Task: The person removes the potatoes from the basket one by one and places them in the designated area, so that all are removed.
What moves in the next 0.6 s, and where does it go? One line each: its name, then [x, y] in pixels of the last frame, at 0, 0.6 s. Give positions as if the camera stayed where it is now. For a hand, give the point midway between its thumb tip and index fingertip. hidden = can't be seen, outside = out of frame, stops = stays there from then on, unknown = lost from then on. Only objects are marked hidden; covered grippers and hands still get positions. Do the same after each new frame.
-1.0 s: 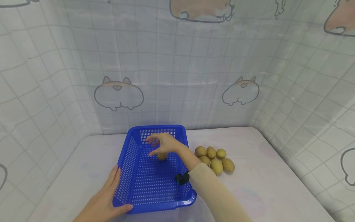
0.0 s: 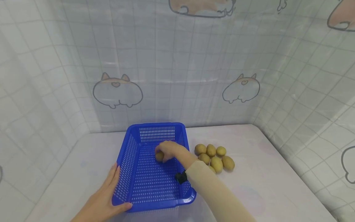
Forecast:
brown potato: [160, 157] [147, 147]
right hand: [154, 159] [139, 151]

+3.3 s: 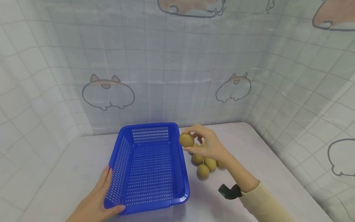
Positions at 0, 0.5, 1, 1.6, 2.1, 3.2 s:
brown potato: [186, 140] [201, 143] [211, 147] [217, 157] [218, 174] [219, 177]
right hand: [180, 142] [194, 146] [204, 150] [211, 159] [212, 175] [215, 176]

